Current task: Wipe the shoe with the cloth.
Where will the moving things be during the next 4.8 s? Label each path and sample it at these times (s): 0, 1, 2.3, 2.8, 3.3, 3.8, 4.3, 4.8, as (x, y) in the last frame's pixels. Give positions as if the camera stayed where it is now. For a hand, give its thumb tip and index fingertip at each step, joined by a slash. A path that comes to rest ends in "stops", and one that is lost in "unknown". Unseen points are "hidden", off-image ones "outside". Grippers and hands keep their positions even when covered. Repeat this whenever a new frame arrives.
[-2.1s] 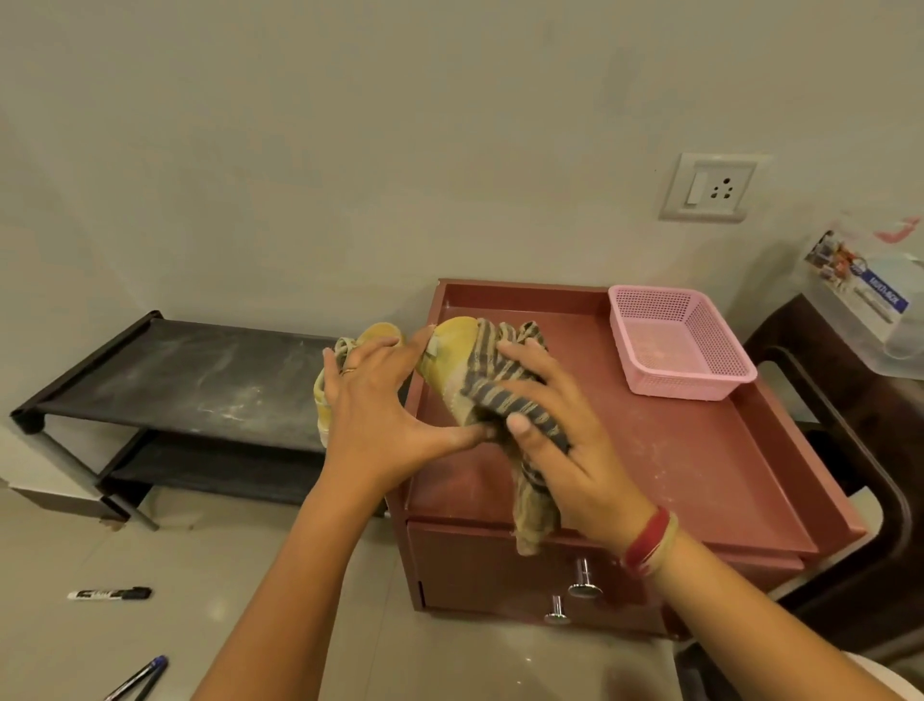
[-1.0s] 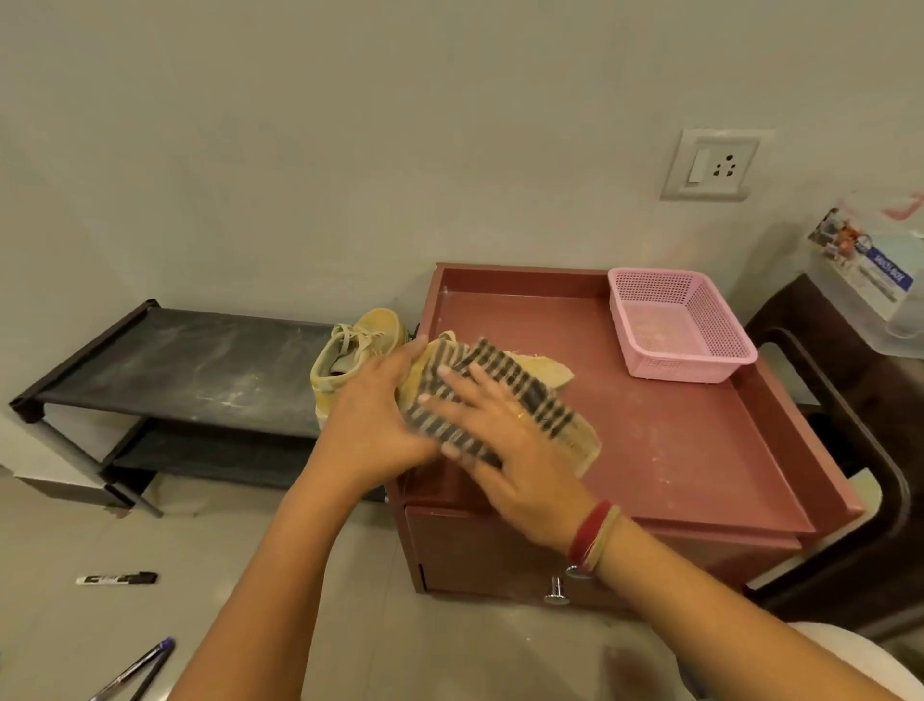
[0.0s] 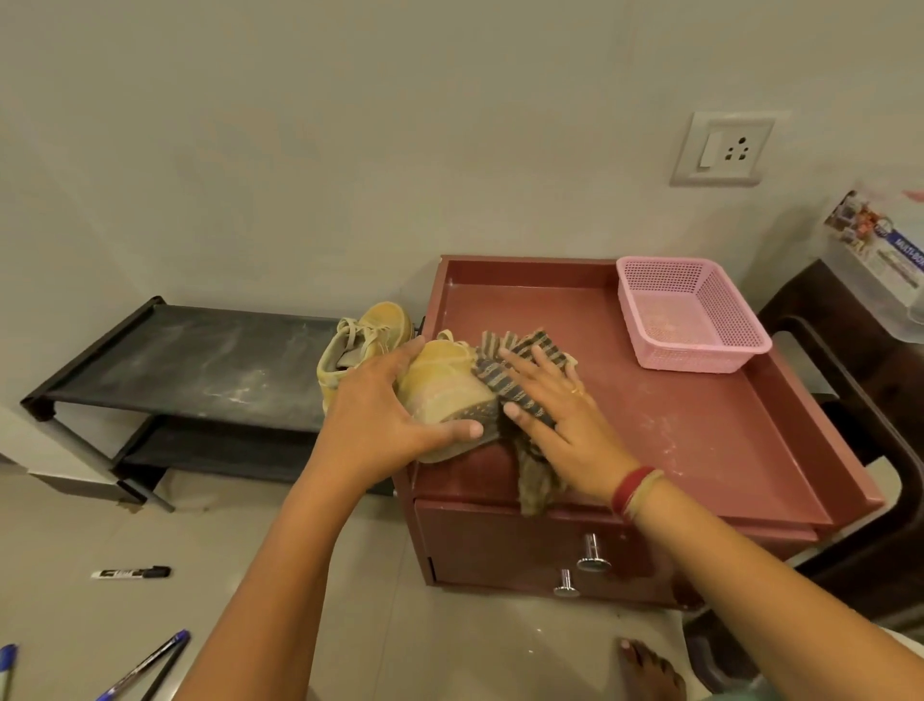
yellow sneaker: (455, 393) (473, 394) (468, 393) (486, 387) (471, 392) (478, 388) (492, 394) (485, 395)
striped cloth: (523, 397) (583, 401) (535, 436) (629, 383) (546, 388) (564, 391) (634, 374) (579, 393)
left hand: (487, 434)/(428, 329) (458, 441)/(425, 341) (459, 439)/(419, 341) (478, 429)/(431, 343) (489, 417)/(433, 339) (488, 428)/(440, 342) stops
right hand: (506, 392)/(490, 349) (570, 352)/(554, 333) (519, 404)/(509, 361) (623, 326)/(623, 307) (520, 414)/(495, 377) (537, 415)/(517, 373) (654, 318)/(639, 310) (555, 392)/(539, 357)

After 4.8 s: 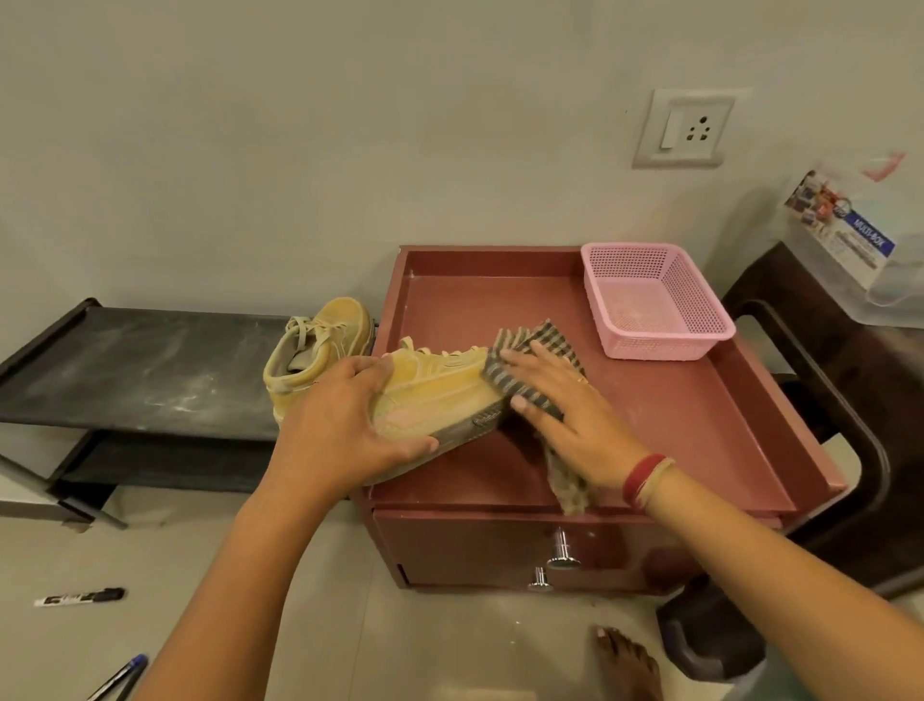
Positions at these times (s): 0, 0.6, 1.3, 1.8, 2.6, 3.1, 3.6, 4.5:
yellow sneaker: (440, 396) (445, 394) (457, 375) (446, 391) (418, 395) (416, 396) (432, 398) (465, 393)
striped cloth: (540, 390) (561, 421) (416, 404) (563, 397) (505, 400) (528, 400) (532, 386) (594, 391)
left hand: (440, 439)/(391, 343) (439, 437)/(393, 344) (411, 444)/(361, 310) (417, 454)/(375, 314) (411, 454)/(363, 309) (408, 460)/(370, 317) (411, 461)/(372, 334) (434, 461)/(395, 348)
right hand: (514, 390)/(498, 352) (535, 358)/(530, 335) (364, 455)/(352, 412) (555, 346)/(541, 351) (486, 383)/(485, 330) (484, 413)/(471, 363) (494, 378)/(487, 340) (599, 315)/(584, 332)

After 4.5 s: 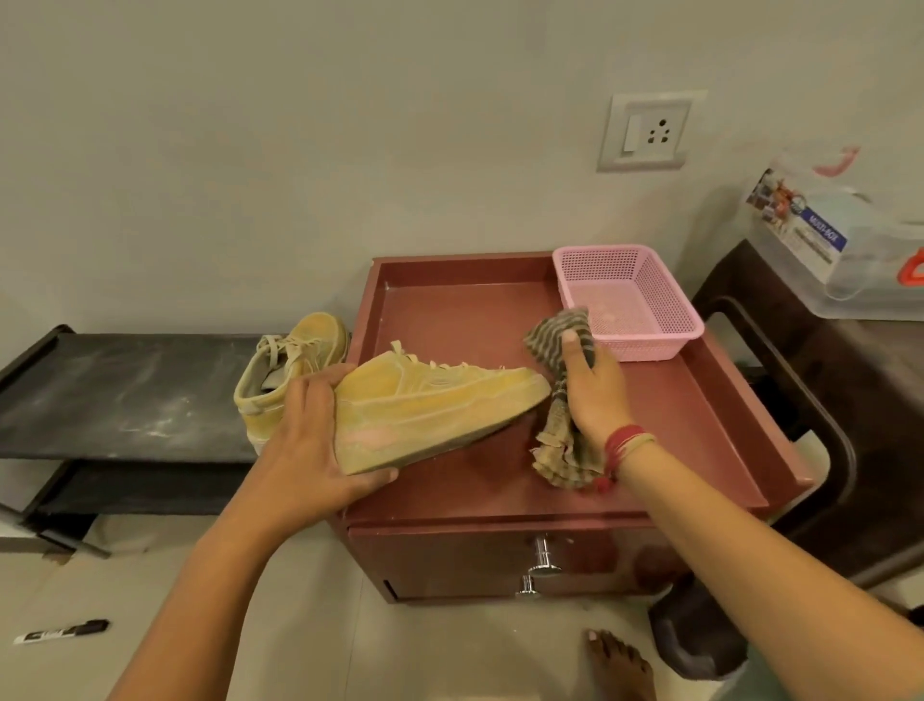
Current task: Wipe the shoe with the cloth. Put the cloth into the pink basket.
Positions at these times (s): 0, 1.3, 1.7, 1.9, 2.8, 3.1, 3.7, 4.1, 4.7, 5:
yellow sneaker: (430, 408) (476, 362) (437, 385) (414, 381) (437, 417) (364, 400) (191, 341) (216, 387) stops
striped cloth: (563, 397) (412, 428) (475, 412) (431, 414) (514, 439) (447, 453) (436, 433) (450, 437) (448, 425) (485, 427)
left hand: (399, 478)/(358, 365) (420, 482)/(366, 340) (405, 477)/(366, 339) (396, 478)/(368, 344) (395, 531)/(373, 416) (333, 522)/(293, 398) (170, 419)/(136, 337) (182, 452)/(178, 393) (302, 384)/(281, 341) (417, 404)/(410, 426)
right hand: (564, 322)/(552, 339) (420, 488)/(361, 459) (491, 369)/(470, 345) (416, 460)/(383, 406) (500, 428)/(481, 385) (453, 470)/(414, 434) (416, 382)/(409, 383) (425, 391)/(432, 406) (464, 424)/(428, 382) (490, 407)/(488, 391)

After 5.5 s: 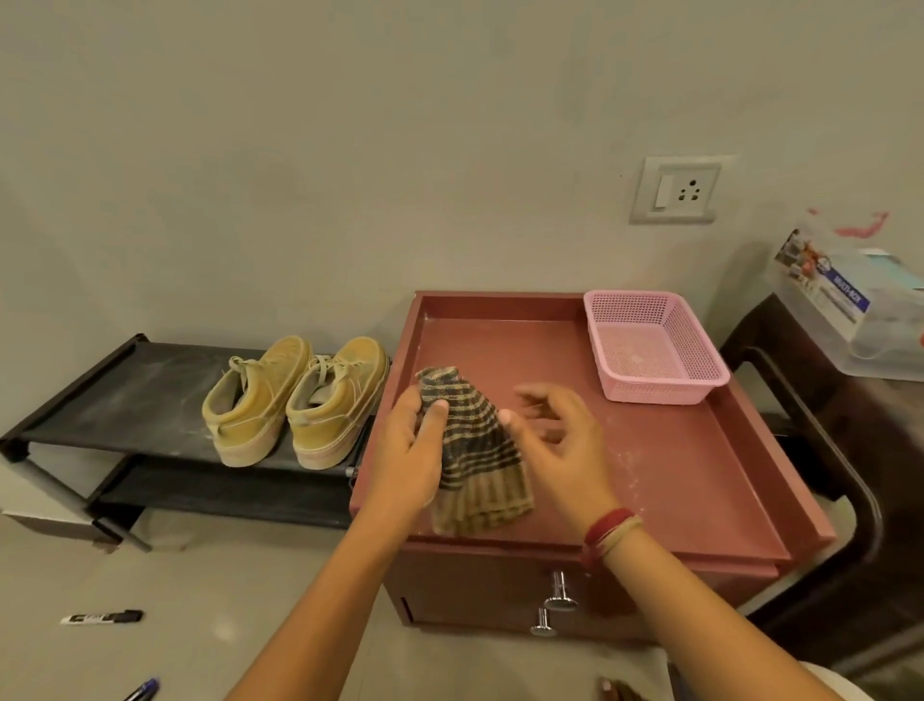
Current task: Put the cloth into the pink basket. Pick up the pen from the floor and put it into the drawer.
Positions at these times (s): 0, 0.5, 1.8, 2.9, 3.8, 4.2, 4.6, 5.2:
striped cloth: (471, 451) (459, 448) (574, 429) (642, 349) (637, 342) stops
left hand: (444, 396)/(459, 392) (418, 391)/(428, 350) (512, 387)/(526, 362) (625, 357)/(630, 303) (601, 359)/(595, 327) (469, 412)/(467, 385) (394, 439)/(396, 418) outside
right hand: (498, 417)/(508, 390) (511, 411)/(521, 395) (613, 385)/(596, 367) (667, 334)/(650, 313) (646, 347)/(632, 329) (560, 398)/(547, 368) (552, 394)/(530, 365) (523, 398)/(495, 407)

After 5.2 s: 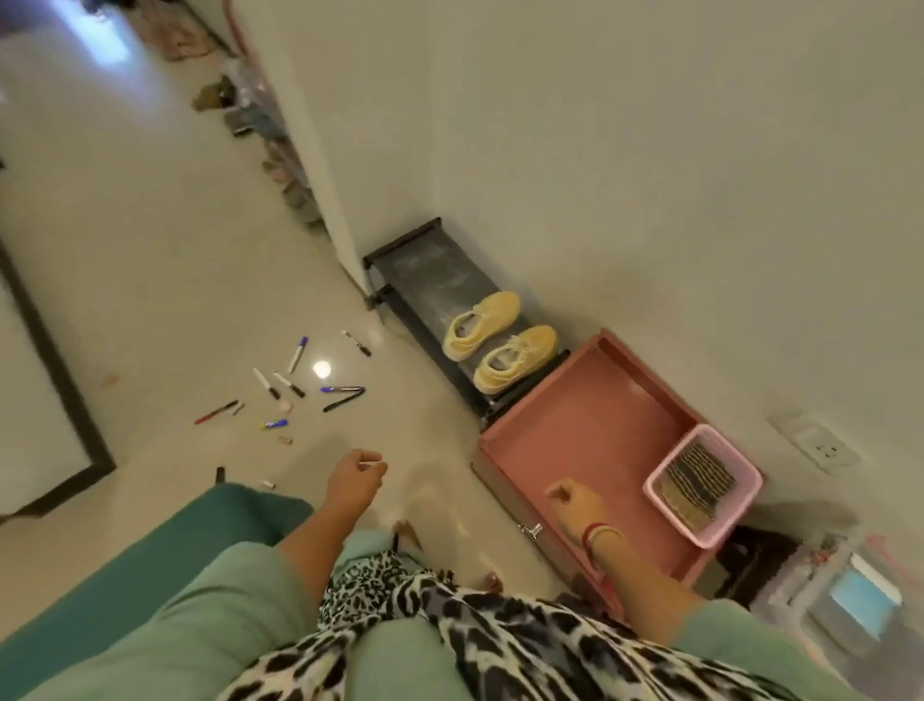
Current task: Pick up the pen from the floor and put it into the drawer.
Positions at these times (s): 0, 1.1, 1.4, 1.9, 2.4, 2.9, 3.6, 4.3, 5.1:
white marker with black cap and label: (357, 343) (357, 343) (357, 343) (357, 343) (353, 337) (280, 377) (274, 399) (282, 415) (270, 414)
white marker with blue cap: (297, 354) (297, 354) (297, 354) (297, 354) (297, 354) (297, 354) (287, 361) (285, 422) (262, 418)
black marker with blue cap: (341, 389) (341, 389) (341, 389) (341, 389) (341, 389) (341, 389) (341, 389) (340, 388) (270, 420)
left hand: (382, 466)/(383, 461) (219, 362)/(219, 358) (195, 327)/(198, 326) (272, 350)/(272, 347) (299, 365)/(303, 366) (268, 367)/(276, 368) (253, 386)/(265, 393) (277, 401)/(275, 407) (266, 406)/(263, 406)
right hand: (555, 506)/(544, 500) (303, 253)/(291, 255) (288, 251)/(280, 256) (335, 318)/(334, 321) (353, 344)/(358, 344) (291, 354)/(295, 359) (294, 360)/(295, 359) (339, 385)/(341, 381) (270, 404)/(267, 408)

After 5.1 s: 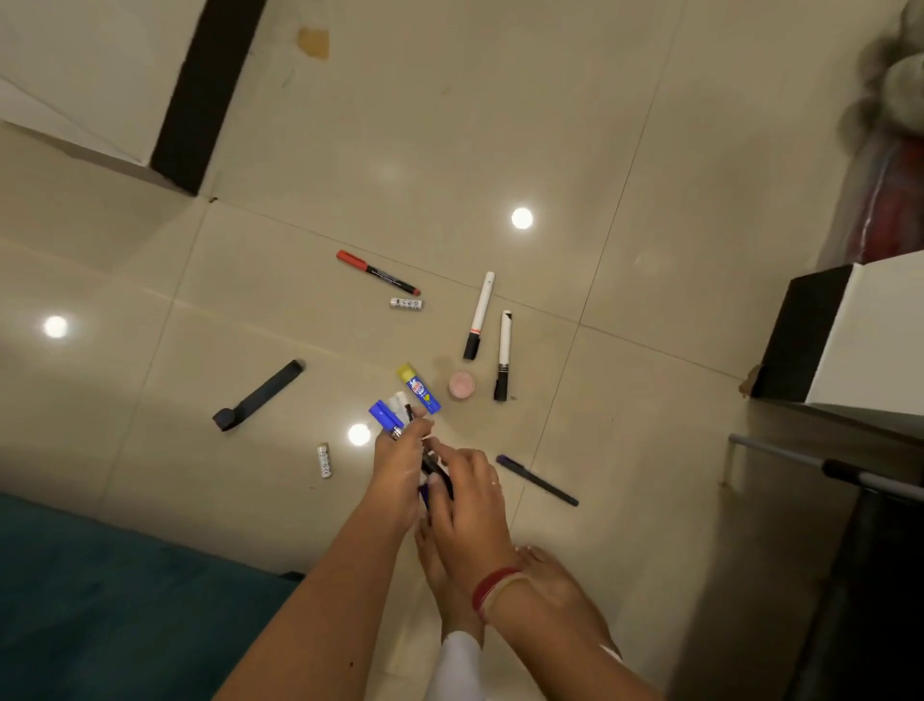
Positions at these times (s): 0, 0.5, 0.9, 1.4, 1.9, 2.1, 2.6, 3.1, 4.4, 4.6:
white marker with blue cap: (404, 419) (382, 439) (375, 435) hidden hidden hidden hidden hidden hidden hidden
black marker with blue cap: (410, 449) (396, 436) (387, 426) (368, 407) (367, 416) (363, 399) (322, 376) (338, 385) (526, 475) (550, 458)
white marker with black cap: (504, 356) (507, 353) (396, 395) (351, 411) (349, 420) (347, 419) (312, 400) (327, 417) (497, 531) (504, 527)
white marker with red band and black cap: (479, 315) (479, 315) (479, 315) (479, 315) (405, 371) (366, 423) (334, 399) (355, 412) (514, 543) (527, 542)
pen with red cap: (378, 272) (378, 272) (378, 272) (378, 272) (378, 272) (378, 272) (377, 269) (373, 326) (519, 490) (532, 479)
slim black pen: (537, 480) (537, 480) (537, 480) (537, 480) (537, 480) (537, 480) (537, 480) hidden (537, 510) (547, 504)
left hand: (430, 418)/(426, 415) (425, 406)/(404, 404) (381, 370)/(398, 389) (383, 379)/(371, 373) (379, 369)/(371, 386) (385, 379)/(373, 386) (335, 370)/(328, 364) (356, 372)/(348, 371) (579, 519)/(554, 495) (595, 517)/(577, 476)
right hand: (436, 480)/(426, 444) (502, 372)/(516, 367) (404, 432)/(407, 419) (467, 334)/(486, 330) (402, 403)/(410, 389) (364, 449)/(363, 434) (396, 277)/(405, 267) (388, 356)/(395, 361) (560, 555)/(554, 555) (583, 570)/(572, 537)

